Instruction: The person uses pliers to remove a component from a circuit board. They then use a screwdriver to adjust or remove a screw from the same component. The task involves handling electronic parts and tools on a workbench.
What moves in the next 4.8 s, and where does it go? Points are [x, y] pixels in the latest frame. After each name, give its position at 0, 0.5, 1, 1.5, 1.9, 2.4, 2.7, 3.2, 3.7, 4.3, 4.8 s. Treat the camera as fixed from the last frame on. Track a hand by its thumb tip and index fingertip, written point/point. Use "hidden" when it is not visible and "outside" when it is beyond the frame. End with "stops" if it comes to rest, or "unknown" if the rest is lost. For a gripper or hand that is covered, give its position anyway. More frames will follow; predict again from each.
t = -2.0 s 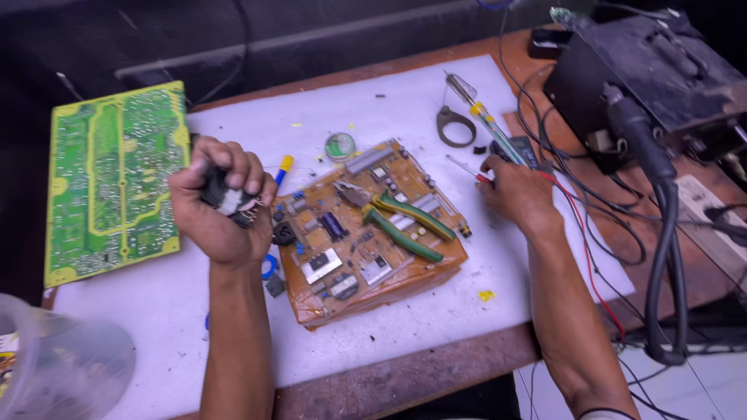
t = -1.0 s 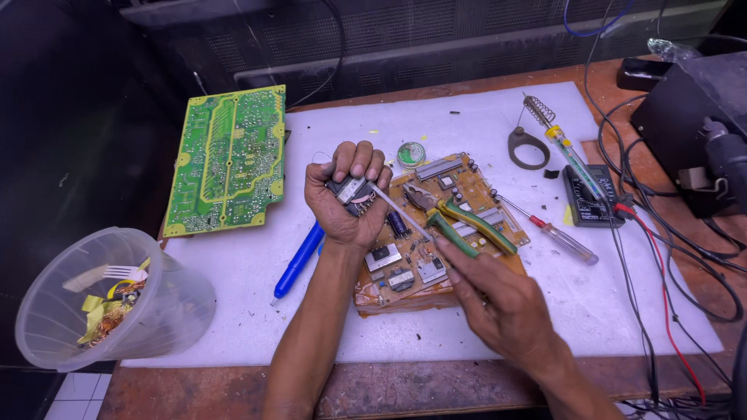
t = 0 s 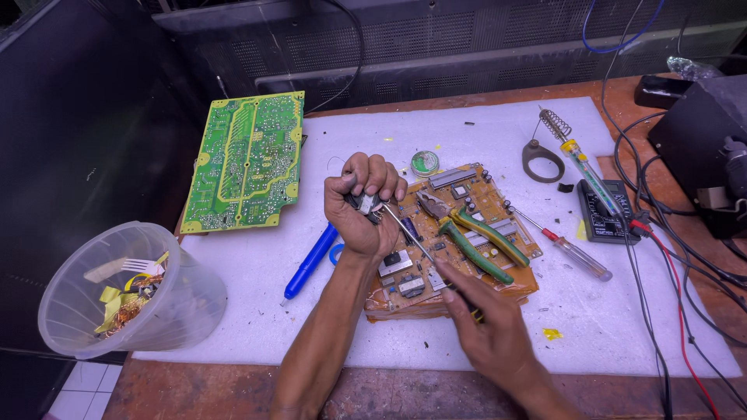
small black transformer component: [366, 204] [365, 208] [362, 210] [368, 211] [375, 212] [385, 215] [386, 203] [384, 209] [402, 195] [421, 208] [415, 217]
screwdriver with black and yellow handle: [439, 267] [436, 262] [432, 270] [432, 276] [433, 281] [434, 271] [439, 273] [435, 281] [447, 272] [481, 260] [462, 221]
left hand: [354, 179]/[358, 193] [350, 181]/[356, 198] [343, 183]/[352, 201] [350, 186]/[358, 202] [359, 186]/[365, 204] [367, 191]/[373, 205] [366, 190]/[374, 188] [361, 196]/[371, 197] [388, 172]/[399, 166] [416, 184]/[423, 187] [413, 200]/[419, 205]
right hand: [444, 300]/[441, 260] [446, 283]/[432, 253] [433, 288]/[426, 258] [428, 288]/[423, 251] [436, 278]/[411, 300] [434, 273]/[438, 300] [439, 280]/[417, 289] [439, 289]/[415, 301] [446, 281]/[422, 282] [456, 273]/[456, 263] [434, 229]/[436, 218]

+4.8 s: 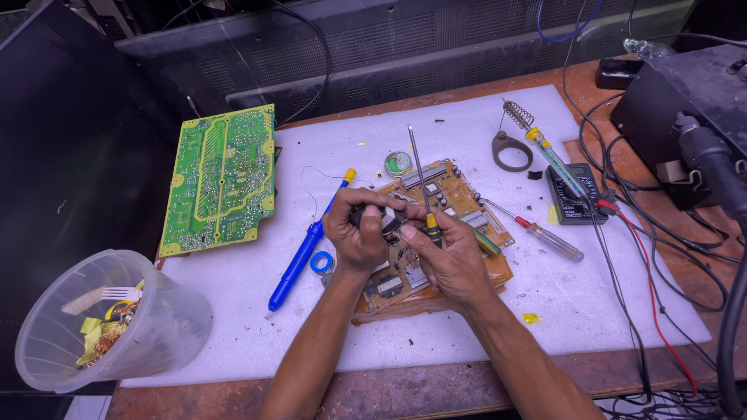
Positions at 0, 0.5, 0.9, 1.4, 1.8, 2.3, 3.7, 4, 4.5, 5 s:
small black transformer component: [381, 219] [366, 210] [370, 223] [374, 229] [384, 238] [386, 217] [364, 222] [356, 217] [338, 207] [310, 203]
screwdriver with black and yellow handle: [431, 219] [439, 232] [453, 249] [454, 257] [451, 261] [449, 265] [430, 269] [410, 268] [393, 269] [417, 246]
left hand: [376, 204]/[384, 208] [362, 187]/[367, 182] [382, 210]/[399, 201] [397, 228]/[402, 220] [423, 233]/[414, 240] [384, 192]/[413, 201] [321, 181]/[359, 206] [320, 175]/[347, 203] [296, 177]/[318, 195] [259, 174]/[292, 191]
right hand: [404, 229]/[406, 218] [449, 241]/[435, 230] [461, 248]/[450, 242] [466, 257]/[455, 254] [462, 267]/[454, 257] [461, 286]/[447, 254] [438, 291]/[425, 258] [416, 288]/[402, 253] [389, 274]/[377, 245] [419, 263]/[413, 225]

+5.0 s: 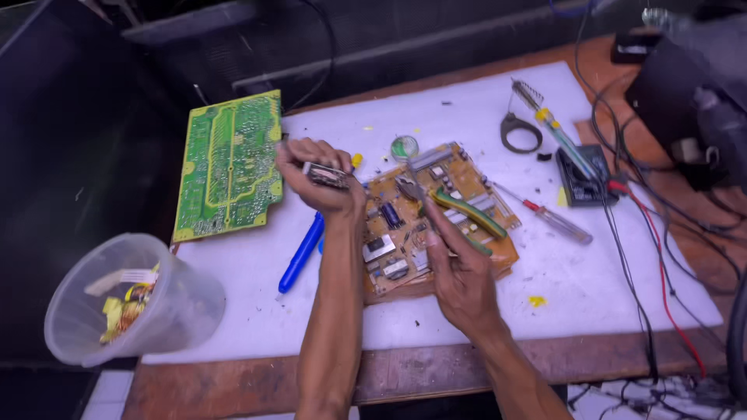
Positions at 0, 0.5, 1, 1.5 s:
small black transformer component: [327, 176] [366, 182] [365, 196] [360, 189]
screwdriver with black and yellow handle: [430, 222] [415, 241] [425, 245] [414, 240]
left hand: [278, 145]/[309, 164] [337, 152]/[368, 163] [317, 151]/[357, 180] [329, 152]/[344, 172]
right hand: [432, 238]/[427, 201] [417, 251]/[400, 225] [427, 255]/[406, 233] [416, 248]/[404, 224]

